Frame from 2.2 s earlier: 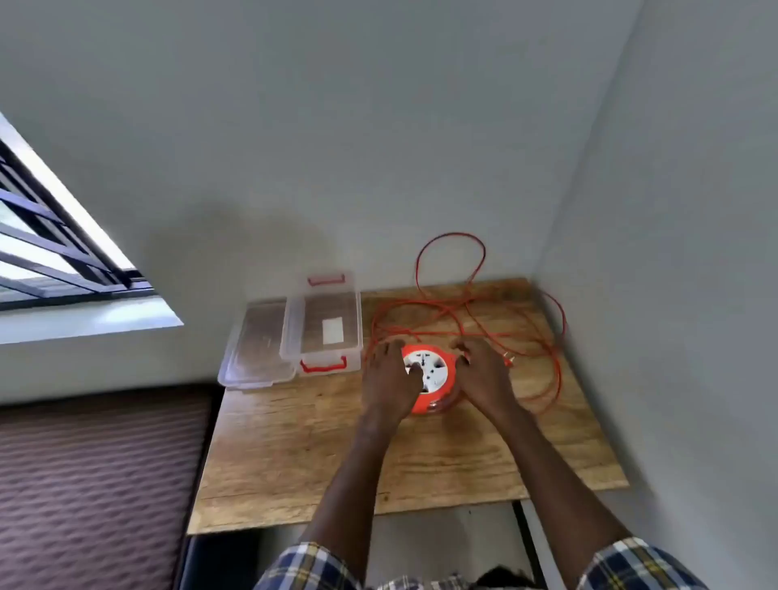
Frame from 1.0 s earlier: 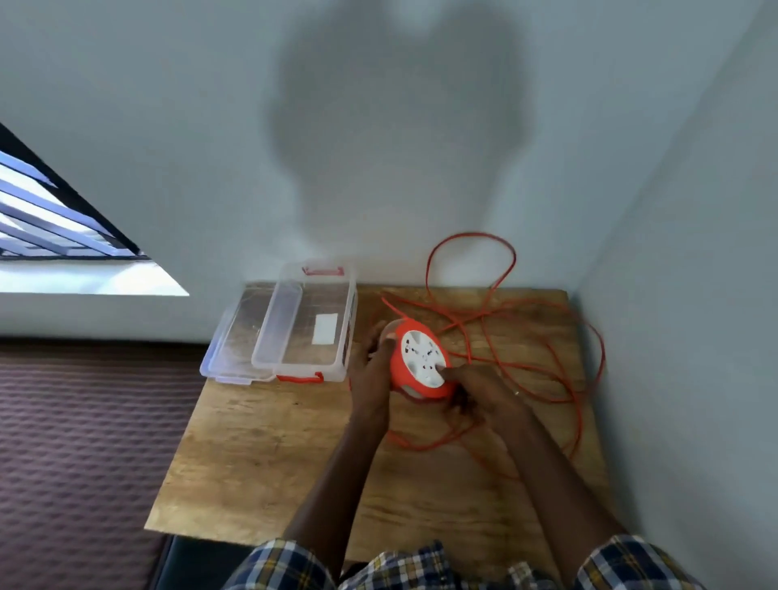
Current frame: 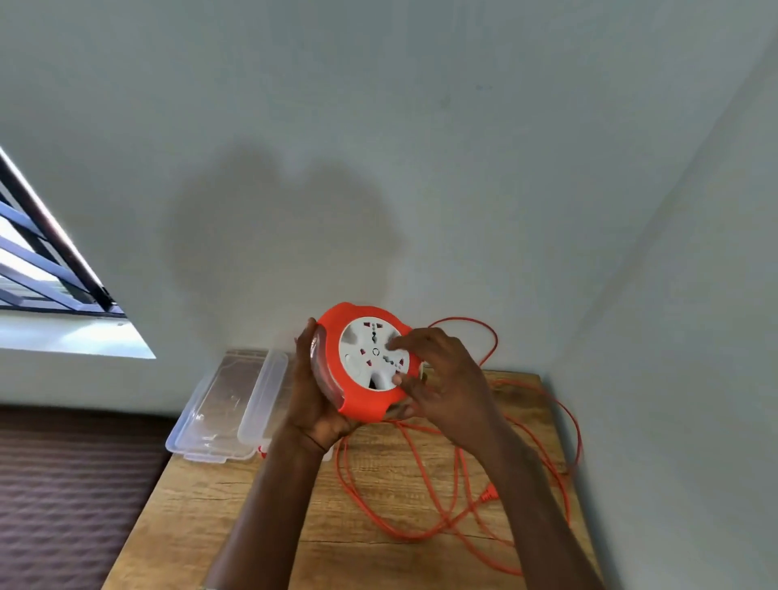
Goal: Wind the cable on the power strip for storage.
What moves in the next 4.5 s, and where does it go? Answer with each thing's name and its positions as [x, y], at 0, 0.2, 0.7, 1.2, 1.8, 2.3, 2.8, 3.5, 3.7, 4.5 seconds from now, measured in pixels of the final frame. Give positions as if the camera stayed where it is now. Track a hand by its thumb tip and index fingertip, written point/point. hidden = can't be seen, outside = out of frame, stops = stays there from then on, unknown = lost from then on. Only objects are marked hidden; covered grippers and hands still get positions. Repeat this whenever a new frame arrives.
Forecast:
orange round power strip reel with cable: [365, 362] [369, 365] [376, 360] [380, 364] [377, 363] [385, 360] [380, 370] [372, 361] [378, 369] [374, 361]
left hand: [329, 322]/[387, 333] [332, 322]/[385, 336] [339, 316]/[388, 329] [348, 312]/[396, 334] [347, 310]/[396, 336] [360, 308]/[407, 336] [358, 315]/[402, 344] [346, 309]/[390, 333] [360, 314]/[397, 347] [347, 309]/[389, 335]
right hand: [394, 375]/[391, 345] [382, 386]/[376, 342] [386, 339]/[402, 331] [380, 379]/[392, 327] [406, 380]/[381, 360] [384, 357]/[400, 329] [409, 386]/[380, 369] [398, 371]/[389, 342] [413, 383]/[384, 374] [397, 365]/[393, 339]

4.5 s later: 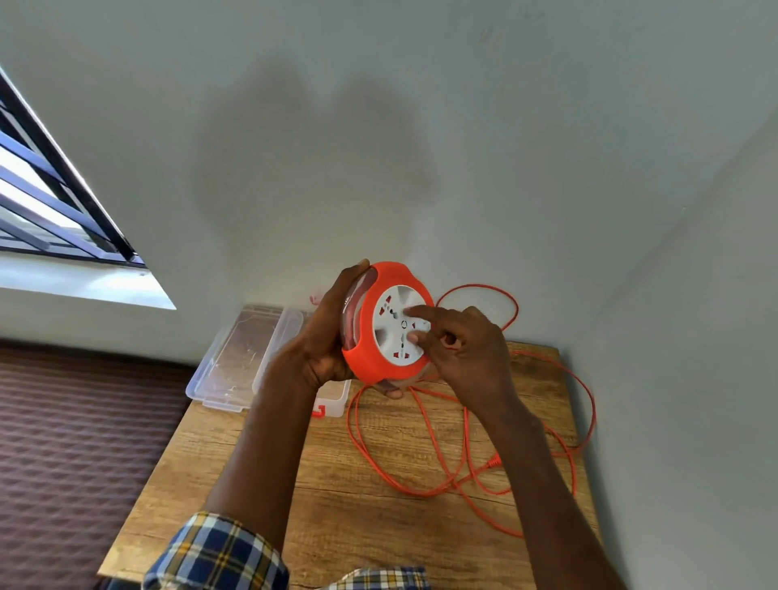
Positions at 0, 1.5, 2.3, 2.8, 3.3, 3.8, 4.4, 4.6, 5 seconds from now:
orange round power strip reel with cable: [389, 324] [318, 299] [378, 322] [383, 344] [403, 318] [416, 299] [394, 318] [390, 337] [388, 338]
left hand: [363, 269]/[406, 298] [288, 275]/[353, 279] [353, 270]/[402, 291] [374, 288]/[411, 323] [375, 260]/[421, 276] [413, 259]/[439, 257] [373, 265]/[419, 279] [376, 267]/[424, 295] [378, 268]/[418, 298]
right hand: [413, 330]/[410, 303] [671, 295]/[671, 281] [441, 338]/[426, 311] [407, 361]/[374, 348] [431, 339]/[405, 310] [440, 324]/[425, 285] [431, 329]/[412, 300] [413, 356]/[389, 324] [406, 353]/[390, 308]

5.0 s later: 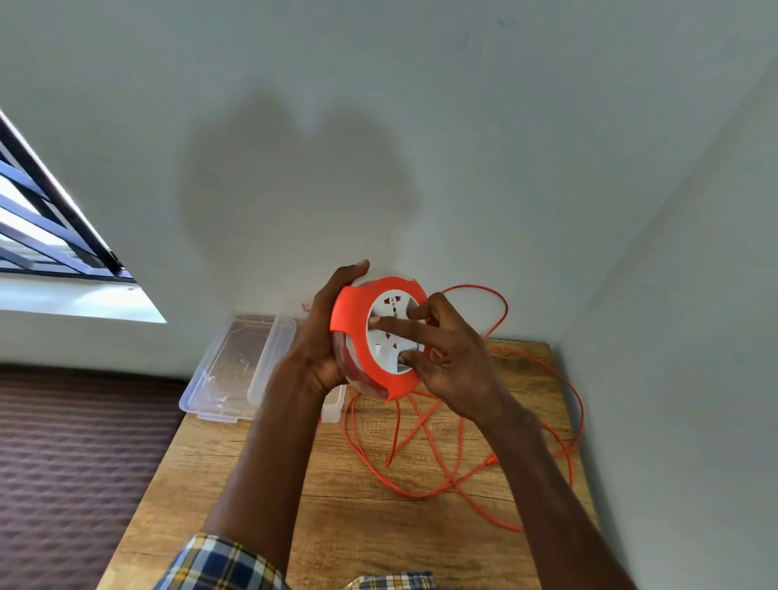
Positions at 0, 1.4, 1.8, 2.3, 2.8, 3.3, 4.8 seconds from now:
orange round power strip reel with cable: [381, 338] [381, 343] [382, 347] [399, 324] [397, 319] [387, 321] [392, 329]
left hand: [368, 270]/[408, 298] [375, 274]/[412, 302] [372, 269]/[416, 305] [375, 265]/[421, 288] [378, 261]/[415, 282] [367, 262]/[407, 285] [376, 266]/[415, 298]
right hand: [400, 353]/[382, 308] [392, 348]/[397, 306] [417, 341]/[395, 316] [426, 342]/[420, 304] [406, 343]/[430, 297] [409, 335]/[399, 299] [416, 341]/[404, 309]

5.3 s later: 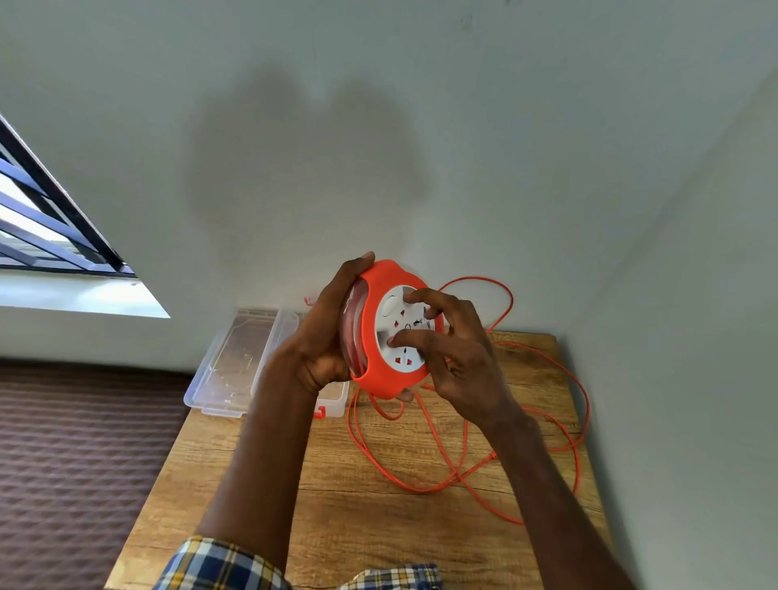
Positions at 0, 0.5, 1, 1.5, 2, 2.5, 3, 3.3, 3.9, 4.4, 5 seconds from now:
orange round power strip reel with cable: [390, 328] [386, 329] [375, 330] [381, 318] [391, 309] [381, 320] [390, 314] [384, 328] [395, 323] [386, 327] [394, 330]
left hand: [372, 264]/[418, 294] [374, 266]/[410, 296] [359, 264]/[409, 298] [353, 261]/[402, 283] [358, 257]/[410, 271] [359, 258]/[405, 286] [374, 260]/[417, 283] [370, 265]/[416, 302] [376, 264]/[416, 291] [365, 266]/[409, 296] [380, 269]/[420, 298]
right hand: [420, 340]/[395, 331] [386, 347]/[399, 297] [421, 349]/[388, 348] [397, 337]/[383, 329] [417, 310]/[409, 290] [387, 351]/[382, 296] [392, 308]/[410, 286] [413, 346]/[395, 320] [392, 318]/[415, 295] [403, 346]/[408, 308] [396, 352]/[411, 297]

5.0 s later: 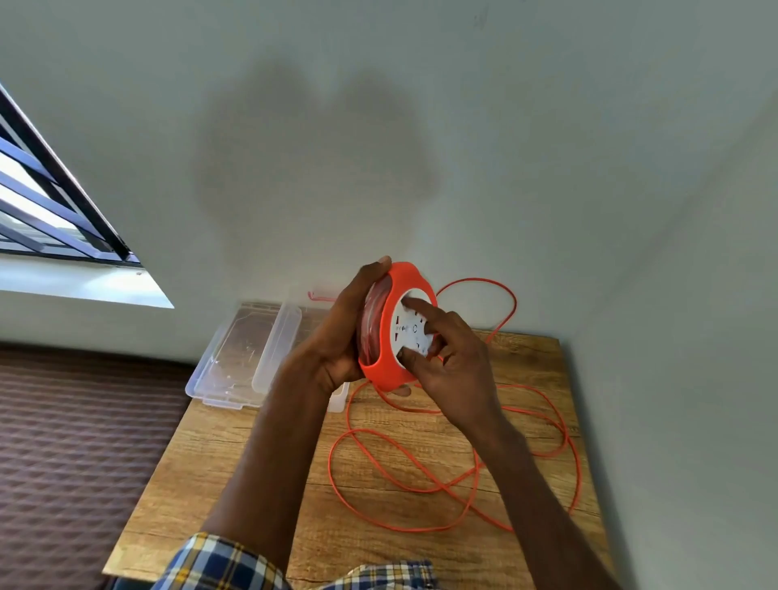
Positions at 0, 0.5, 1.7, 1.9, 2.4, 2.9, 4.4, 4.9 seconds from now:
orange round power strip reel with cable: [397, 326] [366, 290] [394, 325] [401, 325] [409, 316] [400, 323] [399, 331] [395, 343]
left hand: [385, 265]/[424, 296] [320, 253]/[372, 257] [376, 268]/[417, 296] [383, 267]/[423, 296] [409, 265]/[445, 292] [389, 264]/[424, 292] [377, 284]/[427, 303] [381, 289]/[435, 328]
right hand: [399, 349]/[416, 294] [390, 347]/[399, 345] [392, 347]/[407, 300] [398, 326]/[419, 294] [429, 304]/[423, 308] [407, 347]/[421, 305] [387, 342]/[410, 297] [428, 361]/[394, 343]

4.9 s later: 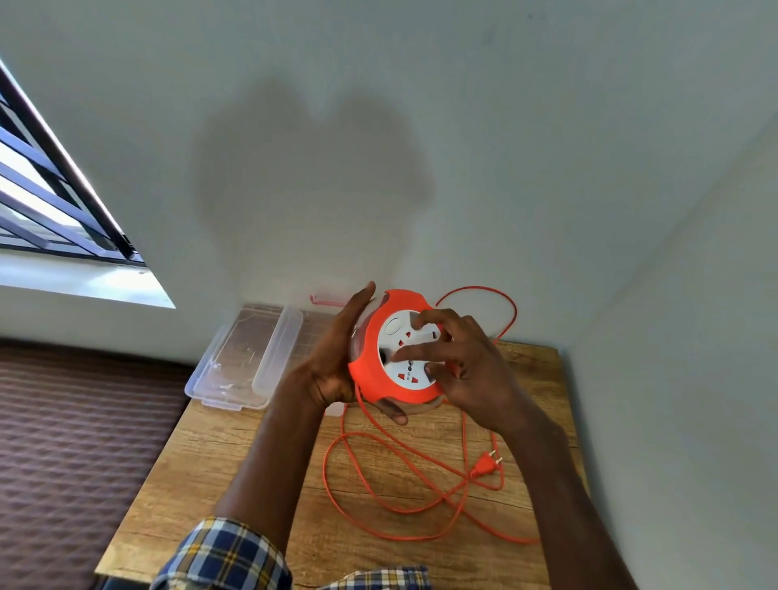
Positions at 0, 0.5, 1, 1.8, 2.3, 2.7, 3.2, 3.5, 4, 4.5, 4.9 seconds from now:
orange round power strip reel with cable: [397, 348] [399, 348] [389, 343] [398, 344] [394, 364] [397, 365] [413, 330] [422, 333] [399, 336] [400, 352] [403, 349]
left hand: [385, 294]/[437, 334] [386, 294]/[432, 327] [373, 288]/[422, 322] [384, 294]/[424, 323] [380, 302]/[418, 337] [389, 305]/[422, 342] [394, 283]/[439, 307] [404, 296]/[445, 311] [378, 285]/[425, 306] [375, 297]/[421, 320] [374, 295]/[421, 314]
right hand: [429, 367]/[396, 348] [398, 374]/[403, 323] [429, 354]/[404, 329] [392, 362]/[408, 320] [426, 369]/[386, 351] [423, 378]/[384, 364] [410, 337]/[435, 302] [425, 329]/[445, 309] [423, 340]/[416, 311] [394, 366]/[410, 312] [402, 327]/[431, 325]

